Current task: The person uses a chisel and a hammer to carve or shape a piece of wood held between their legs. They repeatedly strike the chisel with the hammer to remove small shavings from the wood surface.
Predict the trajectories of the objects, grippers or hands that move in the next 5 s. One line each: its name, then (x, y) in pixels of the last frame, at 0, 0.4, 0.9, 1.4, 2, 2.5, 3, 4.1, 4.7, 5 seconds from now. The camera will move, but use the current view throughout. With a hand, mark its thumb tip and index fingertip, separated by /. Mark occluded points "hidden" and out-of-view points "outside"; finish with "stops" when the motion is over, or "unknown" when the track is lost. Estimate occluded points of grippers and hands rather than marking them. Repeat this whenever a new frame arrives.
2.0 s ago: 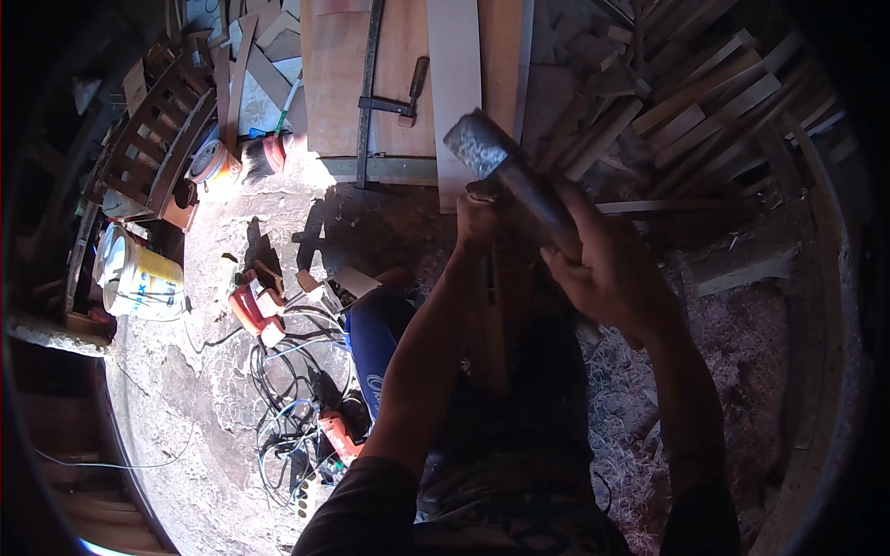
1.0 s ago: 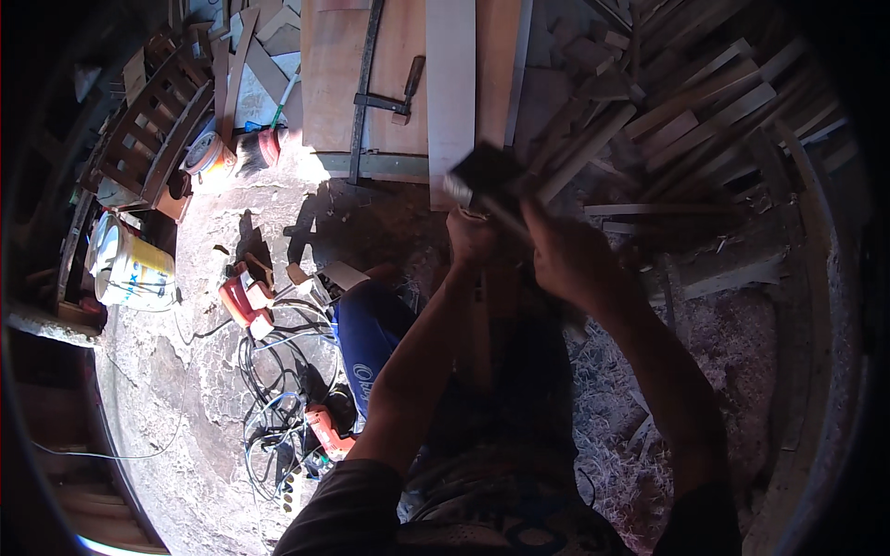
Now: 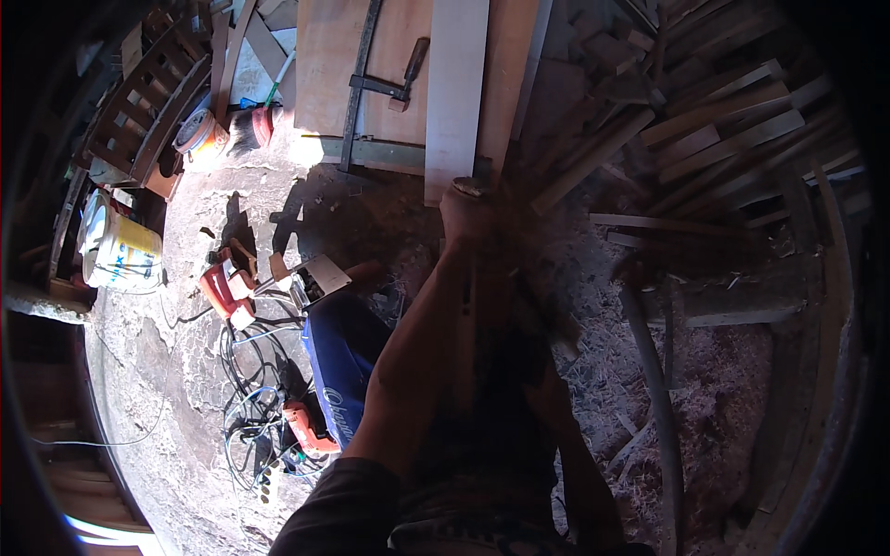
steel-headed hammer with wooden handle: (530, 359) (529, 360) (529, 352) (527, 350) (528, 354) (527, 353) (529, 356) (515, 234) (491, 246) (545, 174)
chisel with battered wooden handle: (470, 192) (459, 198) (468, 219) (441, 200) (448, 209) (449, 209) (449, 214) (449, 223) stops
left hand: (490, 187)/(482, 187) (485, 182)/(477, 188) (517, 228)/(513, 217) (482, 191)/(474, 196) (487, 208)/(485, 205) (486, 210)/(484, 206) (485, 212)/(482, 212) (487, 224)/(482, 213) (496, 210)/(492, 190) (490, 215)/(487, 208)
right hand: (523, 385)/(546, 352) (522, 380)/(546, 346) (522, 377)/(544, 346) (520, 375)/(542, 343) (520, 374)/(540, 341) (517, 373)/(538, 340) (520, 372)/(539, 345) (529, 303)/(548, 222) (516, 303)/(522, 229) (550, 285)/(587, 169)

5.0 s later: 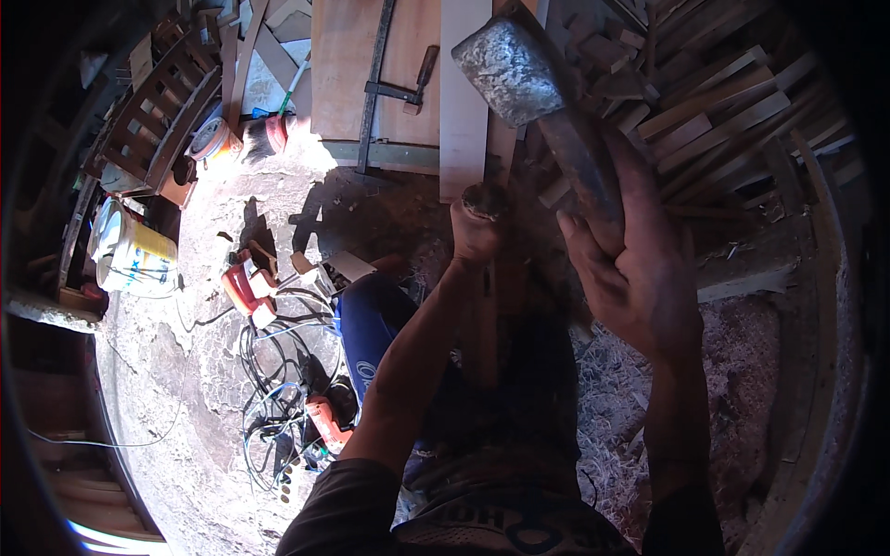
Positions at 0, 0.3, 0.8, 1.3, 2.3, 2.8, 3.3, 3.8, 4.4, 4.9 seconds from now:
steel-headed hammer with wooden handle: (563, 136) (524, 220) (661, 73) (541, 159) (517, 212) (720, 72) (522, 189) (531, 236) (519, 217) (741, 60)
chisel with battered wooden handle: (481, 207) (481, 203) (480, 196) (480, 193) (486, 189) (488, 188) (473, 181) (491, 230) (489, 213) (488, 200)
left hand: (512, 199)/(509, 193) (527, 203)/(519, 185) (505, 194)/(506, 189) (507, 191)/(505, 186) (519, 199)/(517, 187) (513, 182)/(511, 184) (502, 183)/(500, 180) (526, 223)/(524, 208) (512, 203)/(511, 194) (513, 193)/(511, 188)
right hand: (574, 222)/(592, 129) (549, 267)/(545, 203) (581, 175)/(619, 76) (563, 224)/(576, 140) (559, 223)/(564, 176) (623, 46)/outside (554, 244)/(556, 173) (557, 281)/(551, 239) (557, 229)/(559, 177) (641, 82)/(662, 9)

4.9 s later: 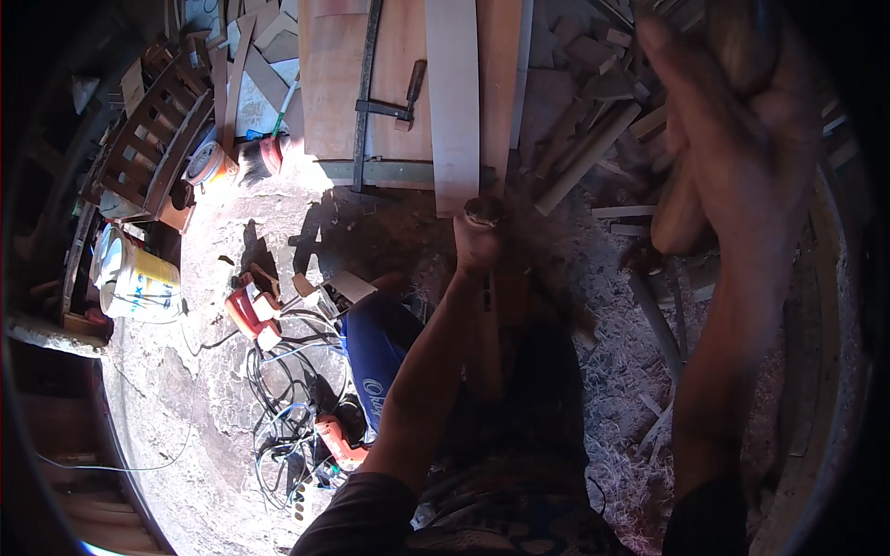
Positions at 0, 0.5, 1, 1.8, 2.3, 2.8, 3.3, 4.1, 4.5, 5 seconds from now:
steel-headed hammer with wooden handle: (730, 63) (518, 248) (523, 262) (559, 307) (545, 335) (539, 344) (540, 332) hidden hidden hidden
chisel with battered wooden handle: (483, 215) hidden hidden (483, 214) (471, 186) (468, 213) (465, 198) (373, 239) (378, 239) (400, 244)
left hand: (507, 207)/(505, 202) (508, 225)/(508, 218) (521, 263)/(517, 247) (498, 216)/(493, 210) (490, 193)/(489, 194) (486, 197)/(486, 203) (506, 192)/(497, 195) (398, 218)/(395, 225) (399, 216)/(396, 233) (416, 223)/(419, 242)
right hand: (627, 95)/(646, 14) (548, 291)/(546, 229) (556, 295)/(546, 247) (558, 322)/(571, 289) (553, 350)/(557, 328) (543, 359)/(549, 341) (545, 357)/(552, 335) (496, 351)/(490, 327) (511, 281)/(515, 265) (515, 348)/(519, 331)

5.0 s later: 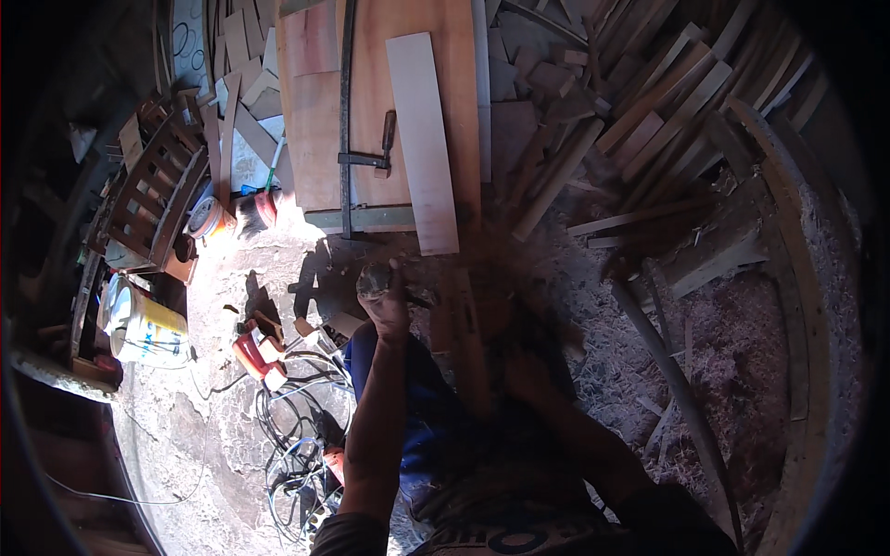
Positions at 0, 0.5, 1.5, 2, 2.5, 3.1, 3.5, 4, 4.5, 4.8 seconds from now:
steel-headed hammer with wooden handle: hidden hidden (514, 334) (520, 355) (517, 354) (517, 350) (518, 347) (527, 308) (477, 232) (465, 263)
chisel with battered wooden handle: (381, 282) (383, 282) (406, 251) (438, 250) (440, 247) (447, 242) (448, 244) (442, 250) (452, 251) (450, 251)
left hand: (393, 262)/(397, 278) (403, 263)/(403, 278) (435, 230)/(431, 242) (465, 244)/(461, 242) (467, 240)/(463, 239) (470, 231)/(467, 233) (470, 237)/(468, 239) (467, 242)/(466, 241) (476, 244)/(472, 234) (473, 246)/(468, 232)
right hand: (503, 369)/(506, 353) (493, 366)/(493, 350) (518, 357)/(526, 336) (510, 371)/(517, 357) (509, 369)/(515, 356) (511, 366)/(514, 365) (513, 365)/(515, 362) (517, 323)/(530, 287) (485, 275)/(488, 212) (492, 286)/(481, 236)

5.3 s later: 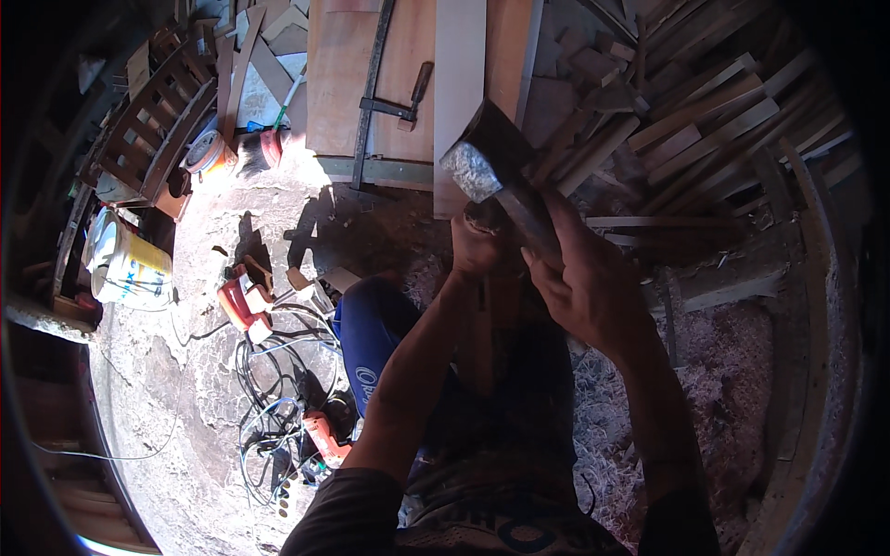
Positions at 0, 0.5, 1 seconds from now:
steel-headed hammer with wooden handle: (519, 203) (510, 252) (523, 251)
right hand: (539, 253)/(553, 181) (535, 284)/(534, 240) (548, 279)/(549, 226)

